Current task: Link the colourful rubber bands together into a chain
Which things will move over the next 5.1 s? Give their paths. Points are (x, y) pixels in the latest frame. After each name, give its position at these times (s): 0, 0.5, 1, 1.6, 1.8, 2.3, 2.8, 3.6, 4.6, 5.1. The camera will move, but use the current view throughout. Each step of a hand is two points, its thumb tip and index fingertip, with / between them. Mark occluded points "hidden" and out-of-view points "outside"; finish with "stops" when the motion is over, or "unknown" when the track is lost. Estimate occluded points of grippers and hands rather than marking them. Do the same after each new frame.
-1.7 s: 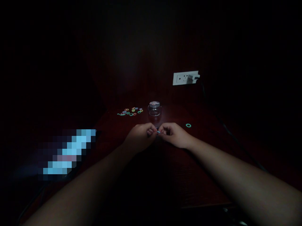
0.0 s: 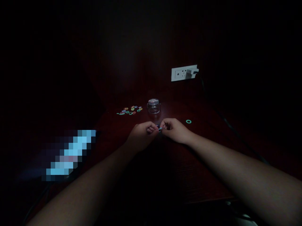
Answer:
right hand: (162, 132)/(161, 131) (162, 132)/(161, 131) (161, 130)/(162, 129) (159, 131)/(160, 131) (159, 130)/(160, 131) (159, 127)/(159, 129) (160, 126)/(161, 129) (160, 123)/(164, 129) (160, 127)/(161, 128) (158, 129)/(161, 129)

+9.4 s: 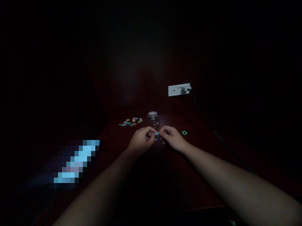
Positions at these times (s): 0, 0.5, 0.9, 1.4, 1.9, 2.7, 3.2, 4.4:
left hand: (155, 135)/(157, 134) (155, 135)/(156, 134) (156, 135)/(155, 136) (153, 134)/(153, 134) (155, 137)/(153, 136) (156, 136)/(153, 139) (162, 139)/(158, 139) (158, 136)/(157, 133)
right hand: (158, 132)/(160, 136) (158, 136)/(159, 135) (157, 137)/(159, 137) (159, 138)/(160, 138) (163, 139)/(167, 139) (162, 138)/(167, 139) (164, 136)/(165, 137) (158, 133)/(161, 133)

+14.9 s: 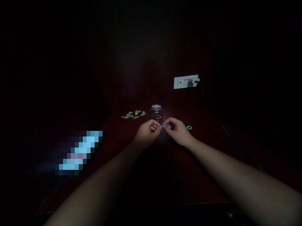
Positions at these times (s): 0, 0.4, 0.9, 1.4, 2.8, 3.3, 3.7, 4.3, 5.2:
right hand: (164, 128)/(164, 127) (165, 128)/(164, 126) (164, 128)/(164, 126) (163, 128)/(164, 128) (163, 126)/(165, 129) (162, 127)/(164, 129) (161, 130)/(162, 131) (160, 135)/(163, 135) (164, 125)/(168, 129)

